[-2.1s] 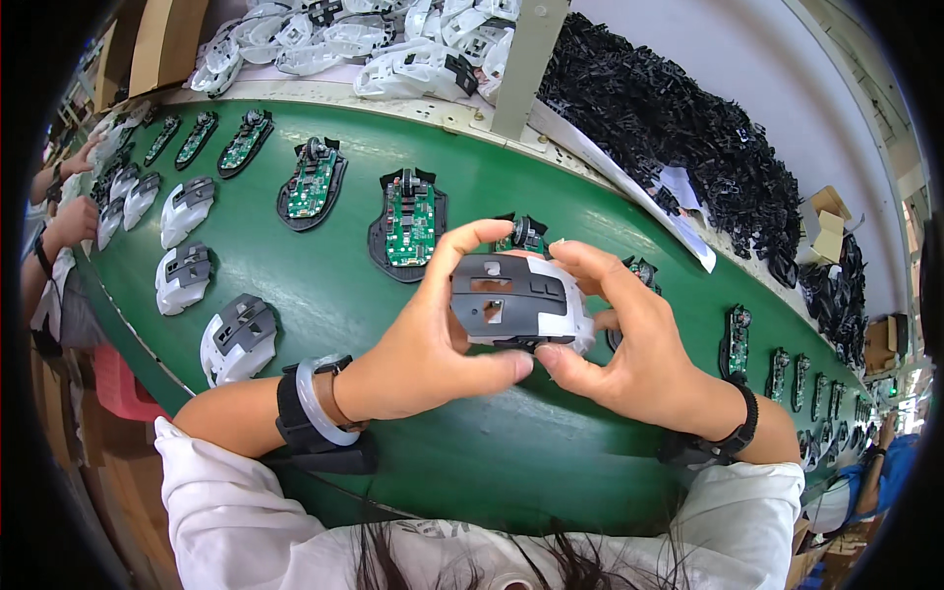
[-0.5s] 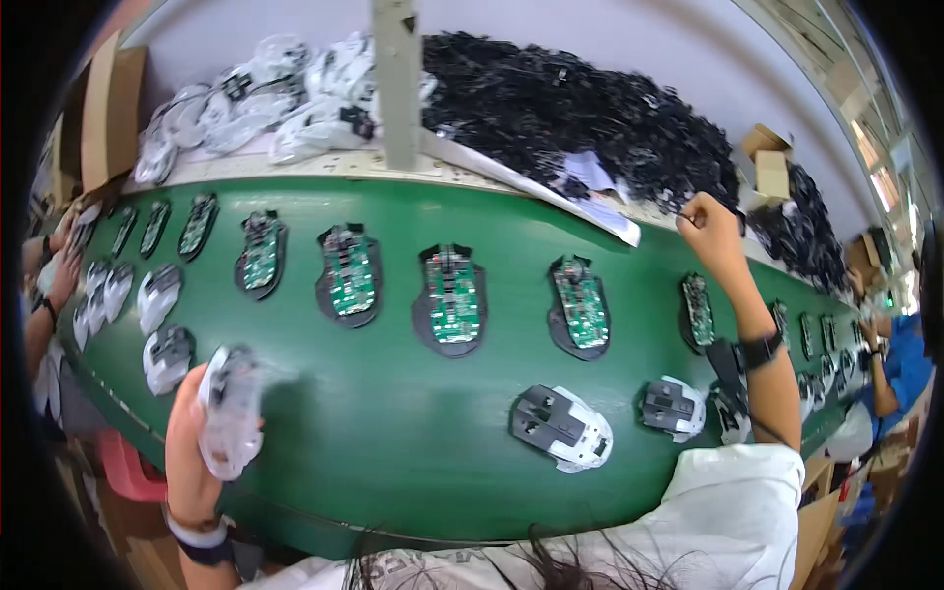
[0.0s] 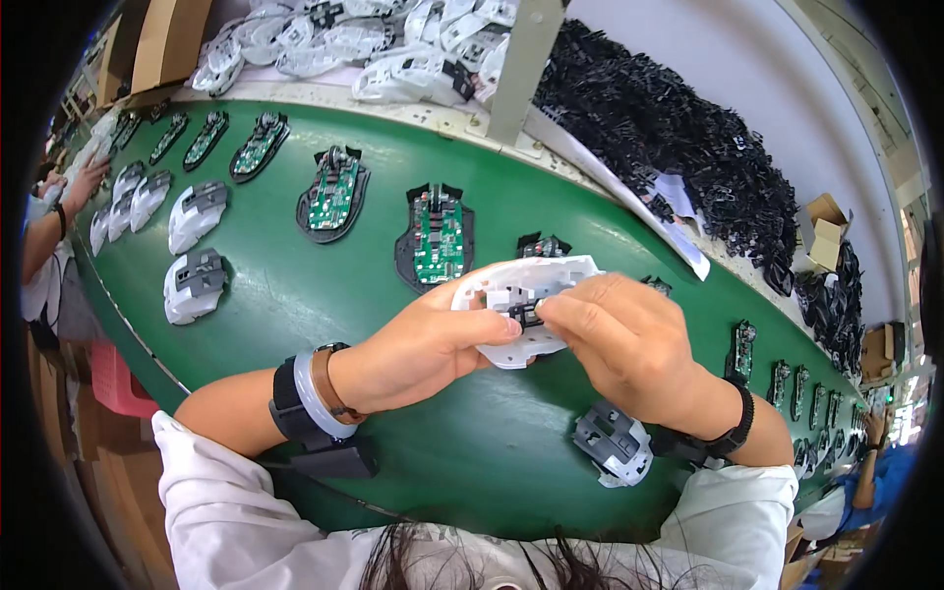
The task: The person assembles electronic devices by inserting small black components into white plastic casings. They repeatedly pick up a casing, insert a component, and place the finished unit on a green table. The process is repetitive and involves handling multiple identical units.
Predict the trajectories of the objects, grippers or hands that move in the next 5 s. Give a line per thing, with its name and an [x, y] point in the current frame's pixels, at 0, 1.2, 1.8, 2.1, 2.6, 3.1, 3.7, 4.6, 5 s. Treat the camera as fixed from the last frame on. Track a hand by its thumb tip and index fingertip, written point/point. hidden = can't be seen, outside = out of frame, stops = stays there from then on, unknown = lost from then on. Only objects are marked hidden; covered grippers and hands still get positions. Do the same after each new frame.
white and grey mouse casing: [524, 307] [515, 312] [506, 339] [535, 304] [502, 287] [494, 299] [480, 298] [510, 328] [602, 507]
small black button insert: [527, 313] [515, 312] [489, 329] [516, 323] hidden hidden hidden hidden hidden
black side button strip: hidden hidden hidden hidden [668, 200] [520, 323] [520, 304] hidden hidden
left hand: [524, 324]/[548, 272] [494, 327]/[520, 264] [492, 345]/[518, 303] [485, 312]/[525, 289] [497, 358]/[504, 238] [506, 368]/[515, 265] [521, 371]/[520, 274] [485, 399]/[500, 231] [508, 460]/[591, 434]
right hand: [567, 335]/[550, 304] [538, 332]/[543, 242] [540, 366]/[517, 334] [655, 159]/[655, 147] [668, 209]/[670, 193] [546, 366]/[525, 352] [555, 360]/[536, 330] [501, 398]/[529, 271] [588, 460]/[584, 397]

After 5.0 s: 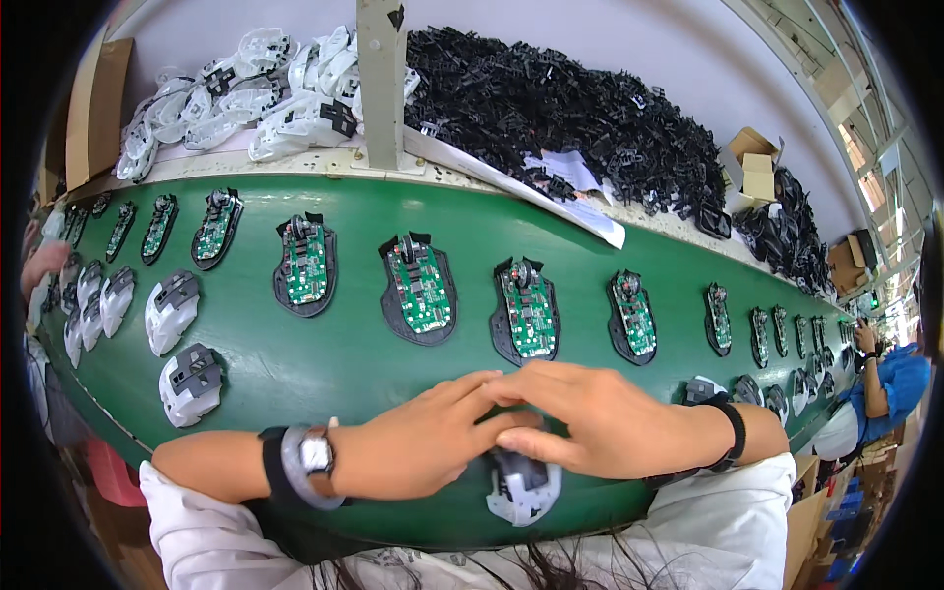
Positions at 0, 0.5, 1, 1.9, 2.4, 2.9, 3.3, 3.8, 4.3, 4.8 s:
white and grey mouse casing: [522, 479] [567, 502] stops
white and grey mouse casing: [192, 383] [192, 383] [197, 397] [376, 331] [372, 331] [371, 345] [370, 345] [363, 346] [358, 344] [377, 313]
small black button insert: hidden hidden hidden [385, 329] [376, 329] [366, 346] [357, 343] [350, 345] [351, 348] hidden
left hand: [467, 455]/[527, 419] [254, 426]/[244, 361] [160, 411]/[191, 356] [368, 352]/[378, 276] [363, 352]/[365, 275] [360, 356]/[365, 298] [369, 361]/[377, 306] [351, 361]/[374, 315] [355, 372]/[373, 294] [353, 370]/[342, 275]
right hand: [520, 443]/[502, 391] [646, 195]/[627, 180] [653, 149]/[650, 149] [414, 342]/[416, 325] [414, 343]/[414, 329] [405, 369]/[401, 349] [396, 372]/[374, 348] [394, 376]/[366, 342] [401, 374]/[360, 324] [557, 185]/[554, 162]

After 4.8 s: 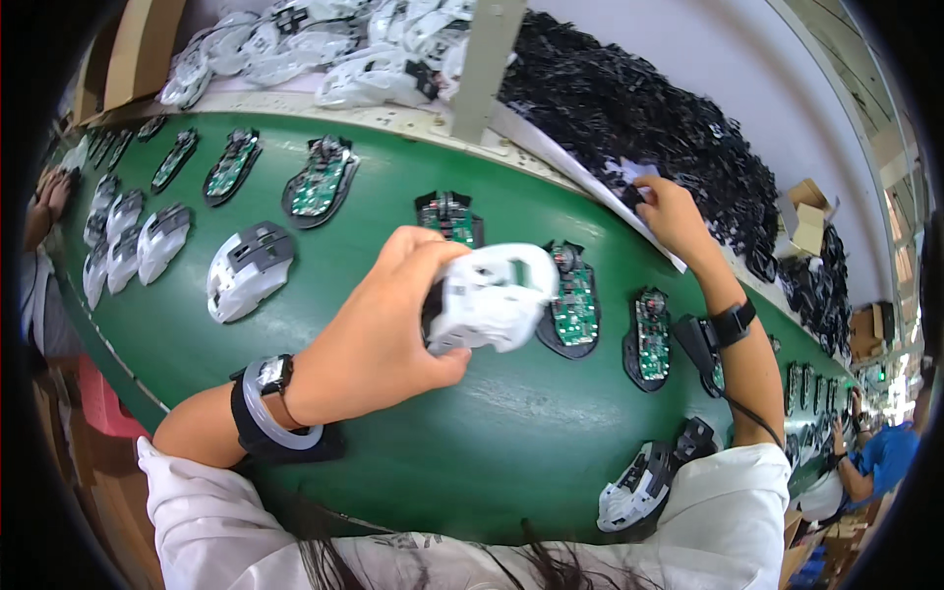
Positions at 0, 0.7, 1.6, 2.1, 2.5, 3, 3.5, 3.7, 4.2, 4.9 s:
white and grey mouse casing: [491, 298] [481, 312] [444, 304] [409, 316] [413, 345] [384, 324] [378, 321] [368, 298] [390, 317] [472, 470]
black side button strip: hidden hidden [628, 189] [454, 328] [481, 315] [422, 328] [422, 320] [413, 304] hidden hidden
left hand: [462, 351]/[469, 253] [432, 305]/[467, 270] [446, 319]/[451, 277] [444, 327]/[433, 231] [444, 351]/[446, 308] [429, 334]/[434, 294] [422, 327]/[421, 295] [409, 315]/[402, 246] [402, 371]/[383, 194] [257, 324]/[260, 246]
right hand: [644, 207]/[643, 183] [654, 219]/[654, 188] [630, 200]/[633, 183] [473, 363]/[466, 339] [518, 365]/[484, 341] [446, 345]/[422, 305] [437, 329]/[432, 281] [405, 342]/[416, 278] [416, 374]/[430, 265] [699, 228]/[706, 243]

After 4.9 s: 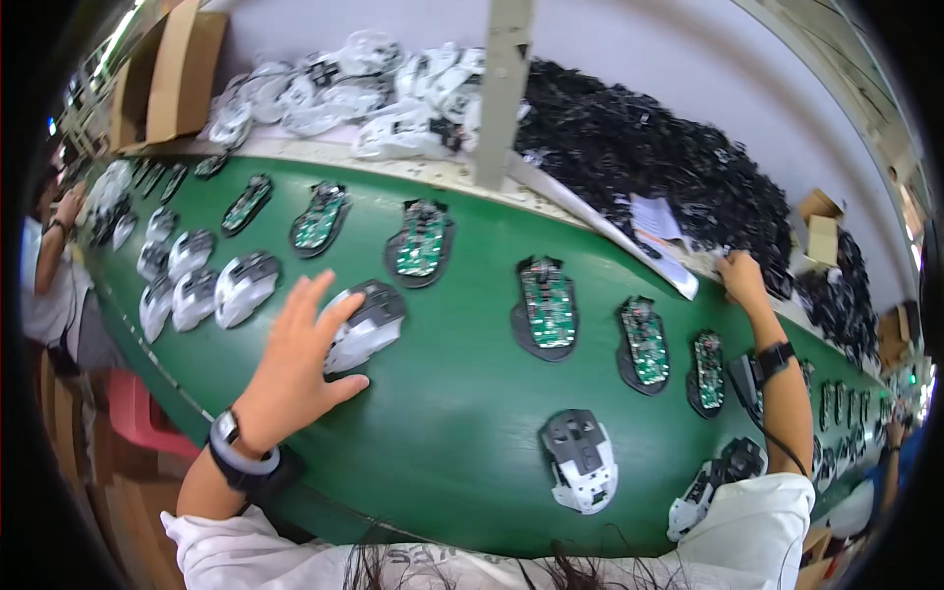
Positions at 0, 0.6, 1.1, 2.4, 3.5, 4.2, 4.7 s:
white and grey mouse casing: [361, 324] [491, 357] [469, 349] [460, 358] [437, 339] [440, 318] [444, 326]
small black button insert: hidden [515, 350] [463, 348] [466, 354] hidden hidden hidden
black side button strip: hidden hidden hidden hidden [642, 252] [512, 339] [480, 348]
left hand: [346, 370]/[354, 300] [459, 312]/[518, 315] [463, 368]/[491, 316] [450, 364]/[475, 324] [434, 372]/[466, 300] [446, 364]/[439, 257] [453, 385]/[461, 293]
right hand: [718, 258]/[726, 271] [560, 377]/[544, 357] [502, 367]/[468, 327] [488, 376]/[474, 322] [631, 268]/[651, 261] [516, 361]/[510, 322] [492, 366]/[490, 336]

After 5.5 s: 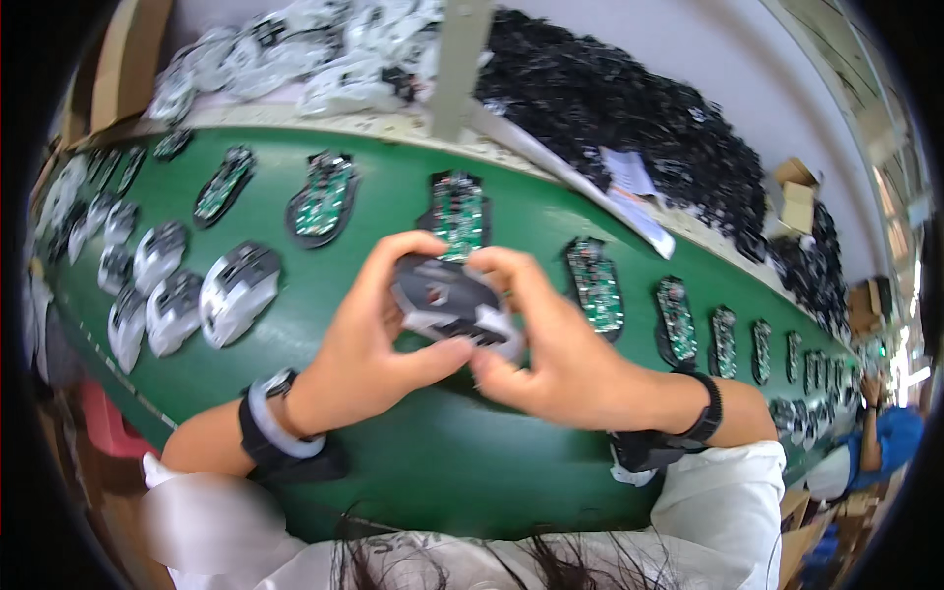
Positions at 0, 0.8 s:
white and grey mouse casing: [457, 307] [533, 450]
left hand: [469, 351]/[444, 245] [381, 432]/[426, 377]
right hand: [478, 360]/[479, 263] [702, 228]/[704, 221]

